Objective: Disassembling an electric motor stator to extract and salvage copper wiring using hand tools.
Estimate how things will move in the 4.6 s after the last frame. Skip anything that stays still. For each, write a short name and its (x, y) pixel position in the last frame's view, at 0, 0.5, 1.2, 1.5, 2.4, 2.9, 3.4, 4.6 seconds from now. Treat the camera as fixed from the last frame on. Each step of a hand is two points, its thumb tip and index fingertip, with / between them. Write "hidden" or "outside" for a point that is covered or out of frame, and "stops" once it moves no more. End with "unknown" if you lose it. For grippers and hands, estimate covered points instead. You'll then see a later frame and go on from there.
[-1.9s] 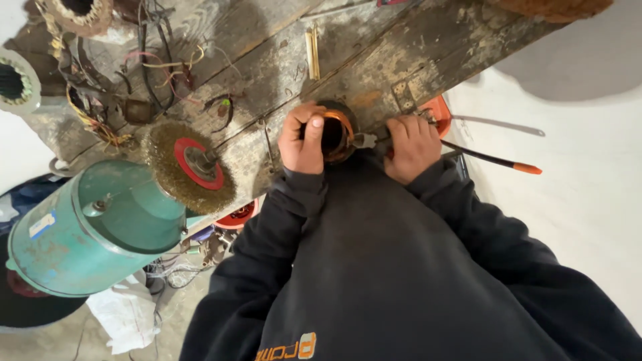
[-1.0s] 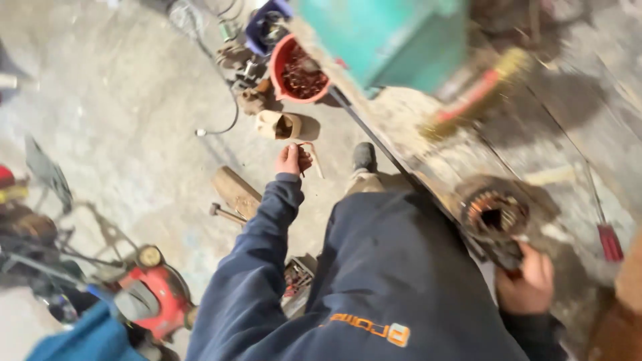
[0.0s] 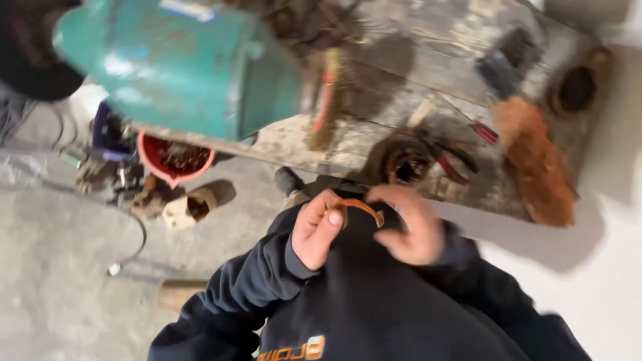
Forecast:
red and black pliers: (444, 155) (444, 155) (444, 155) (444, 155) (444, 155) (449, 148) (452, 189) (428, 198)
curved copper wire bundle: (356, 204) (406, 215) (312, 186) (361, 172) hidden hidden hidden hidden
cream insulation strip: (380, 218) (392, 164) (410, 81) stops
left hand: (332, 214)/(338, 220) (389, 219)/(395, 222) (263, 208)/(290, 197) (325, 183)/(344, 176) (232, 184)/(225, 180) (397, 177)/(393, 141) (394, 194)/(413, 138) (392, 186)/(421, 139)
right hand: (390, 223)/(392, 201) (419, 266)/(423, 255) (451, 130)/(448, 112) (395, 192)/(392, 181) (478, 160)/(480, 161) (440, 164)/(458, 138) (449, 208)/(451, 189) (424, 215)/(442, 194)

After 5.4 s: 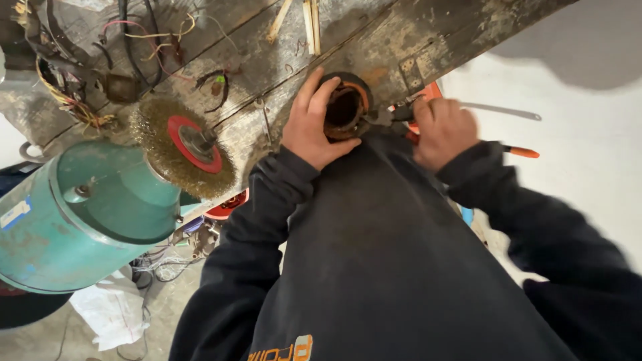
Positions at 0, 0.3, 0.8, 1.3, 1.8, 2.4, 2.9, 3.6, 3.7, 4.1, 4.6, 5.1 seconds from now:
red and black pliers: (398, 117) (399, 123) (393, 123) (395, 119) (404, 122) (420, 108) (402, 65) (406, 66) (406, 66) (406, 66) (406, 66) (451, 32)
curved copper wire bundle: (360, 94) (359, 96) (358, 94) (357, 92) (360, 98) (323, 80) (314, 76) (425, 109) (359, 123) (300, 119) (309, 188) hidden
thin tan insulation strip: hidden hidden hidden hidden hidden hidden hidden hidden (390, 117) (252, 94) stops
cream insulation strip: hidden hidden hidden hidden hidden (328, 121) (347, 91) (450, 116) (433, 105) (368, 66) (295, 21) (295, 21)
left hand: (356, 143)/(335, 80) (356, 147)/(335, 80) (356, 145)/(334, 80) (355, 145)/(333, 80) (351, 84)/(345, 81) (317, 71)/(314, 81) (292, 93)/(297, 71) (397, 117)/(406, 93) (336, 138)/(348, 112) (283, 141)/(288, 116) (285, 205)/(294, 190) (228, 238)/(229, 248)
right hand: (417, 136)/(417, 107) (412, 131)/(414, 94) (399, 136)/(403, 101) (408, 131)/(409, 96) (421, 126)/(419, 90) (427, 123)/(437, 68) (418, 65)/(410, 35) (456, 100)/(467, 119) (424, 89)/(440, 107) (347, 49)/(326, 16) (403, 99)/(389, 96) (461, 34)/(450, 27)

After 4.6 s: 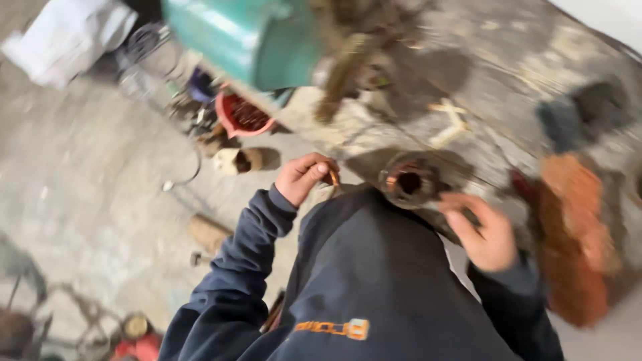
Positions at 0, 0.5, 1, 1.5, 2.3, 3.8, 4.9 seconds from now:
small dark motor stator: (408, 180) (408, 180) (408, 180) (416, 178) stops
red and black pliers: (453, 201) (494, 226) (465, 216) (465, 253) (443, 231) (431, 227) (434, 224)
left hand: (317, 162)/(329, 165) (220, 126)/(209, 131) (360, 198)/(364, 178) (403, 204)/(431, 159) (400, 200)/(446, 166) (401, 198)/(447, 164) (397, 200)/(440, 166)
right hand: (454, 213)/(448, 201) (500, 232)/(500, 222) (457, 228)/(490, 209) (460, 267)/(461, 234) (440, 247)/(473, 230) (425, 247)/(452, 233) (416, 234)/(454, 223)

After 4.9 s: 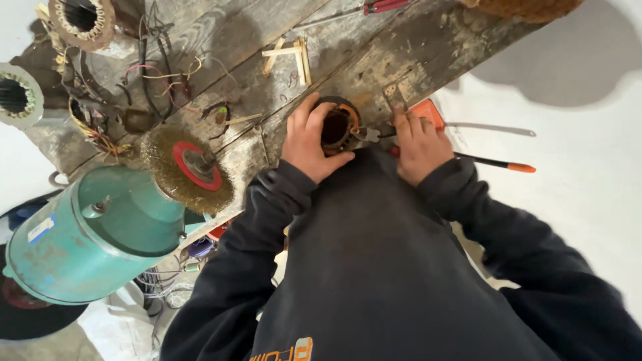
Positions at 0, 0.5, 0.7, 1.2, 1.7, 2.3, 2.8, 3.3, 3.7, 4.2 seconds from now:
red and black pliers: (386, 136) (380, 136) (381, 137) (376, 133) (386, 109) (376, 55) (376, 55) (376, 55) (374, 73) (376, 70)
curved copper wire bundle: (351, 113) (352, 114) (353, 115) (349, 115) (328, 48) (300, 84) (348, 100) (287, 199) (308, 234) hidden
cream insulation strip: hidden hidden hidden hidden (352, 82) (332, 96) (366, 107) (317, 48) (298, 53) (298, 53)
left hand: (349, 156)/(330, 102) (339, 131)/(333, 109) (334, 115)/(332, 107) (330, 111)/(328, 110) (303, 87)/(297, 65) (295, 93)/(307, 83) (324, 102)/(330, 91) (253, 210)/(264, 187) (289, 240)/(294, 234) (285, 211)/(279, 210)
right hand: (396, 148)/(401, 106) (386, 146)/(387, 117) (393, 148)/(391, 110) (386, 144)/(386, 113) (398, 124)/(375, 85) (374, 75)/(361, 37) (366, 107)/(373, 123) (330, 58)/(319, 34) (390, 38)/(386, 28) (405, 73)/(400, 38)

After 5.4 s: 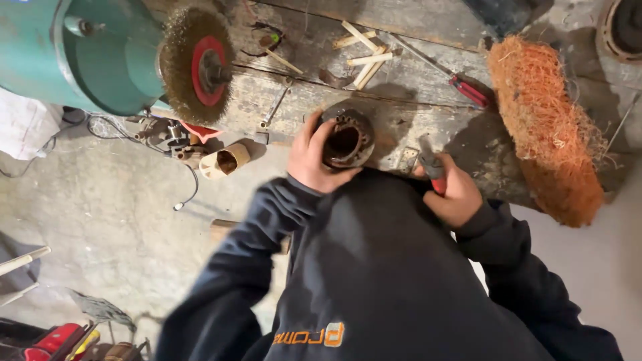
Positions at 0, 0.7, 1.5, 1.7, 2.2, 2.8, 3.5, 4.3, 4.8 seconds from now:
small dark motor stator: (344, 138) (349, 133) (346, 128) (343, 128) (345, 124) (343, 124) stops
red and black pliers: (433, 168) (395, 171) (387, 180) (382, 177) (386, 169) (371, 170) (369, 172) (374, 177) (367, 172)
left hand: (354, 168)/(330, 119) (332, 166)/(358, 108) (326, 156)/(357, 103) (324, 156)/(357, 100) (325, 156)/(354, 96) (325, 158)/(350, 94) (325, 157)/(349, 92) (327, 154)/(349, 88) (327, 153)/(347, 86)
right hand: (426, 195)/(422, 166) (409, 175)/(414, 149) (396, 176)/(414, 152) (389, 187)/(402, 162) (391, 178)/(410, 149) (374, 180)/(395, 156) (370, 181)/(401, 153) (382, 181)/(409, 153) (368, 175)/(390, 158)

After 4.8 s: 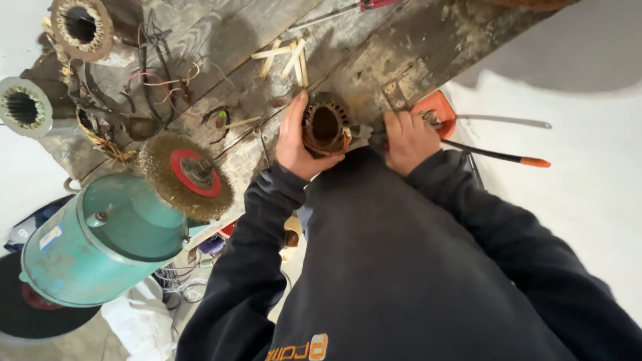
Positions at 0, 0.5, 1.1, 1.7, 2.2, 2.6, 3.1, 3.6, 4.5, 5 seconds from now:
red and black pliers: (379, 135) (380, 129) (382, 120) (378, 79) (395, 72) (395, 72) (395, 72) (395, 67) (395, 59) (462, 38)
curved copper wire bundle: (334, 148) (331, 145) (328, 152) (323, 122) (337, 124) (352, 122) (331, 171) (275, 254) hidden hidden
long pale insulation strip: (347, 133) (344, 128) (341, 134) (324, 80) (367, 85) stops
left hand: (338, 153)/(302, 93) (338, 149)/(297, 95) (343, 155)/(299, 106) (307, 155)/(305, 146) (336, 148)/(337, 146) (336, 142)/(337, 141) (298, 195)/(280, 199) (274, 251)/(270, 253) (330, 176)/(299, 143) (345, 150)/(337, 102)
right hand: (385, 138)/(387, 108) (392, 134)/(387, 106) (382, 120)/(374, 95) (394, 85)/(363, 50) (375, 88)/(343, 57) (367, 113)/(369, 113) (366, 177)/(370, 173) (340, 157)/(325, 145) (414, 74)/(407, 25) (471, 85)/(437, 67)

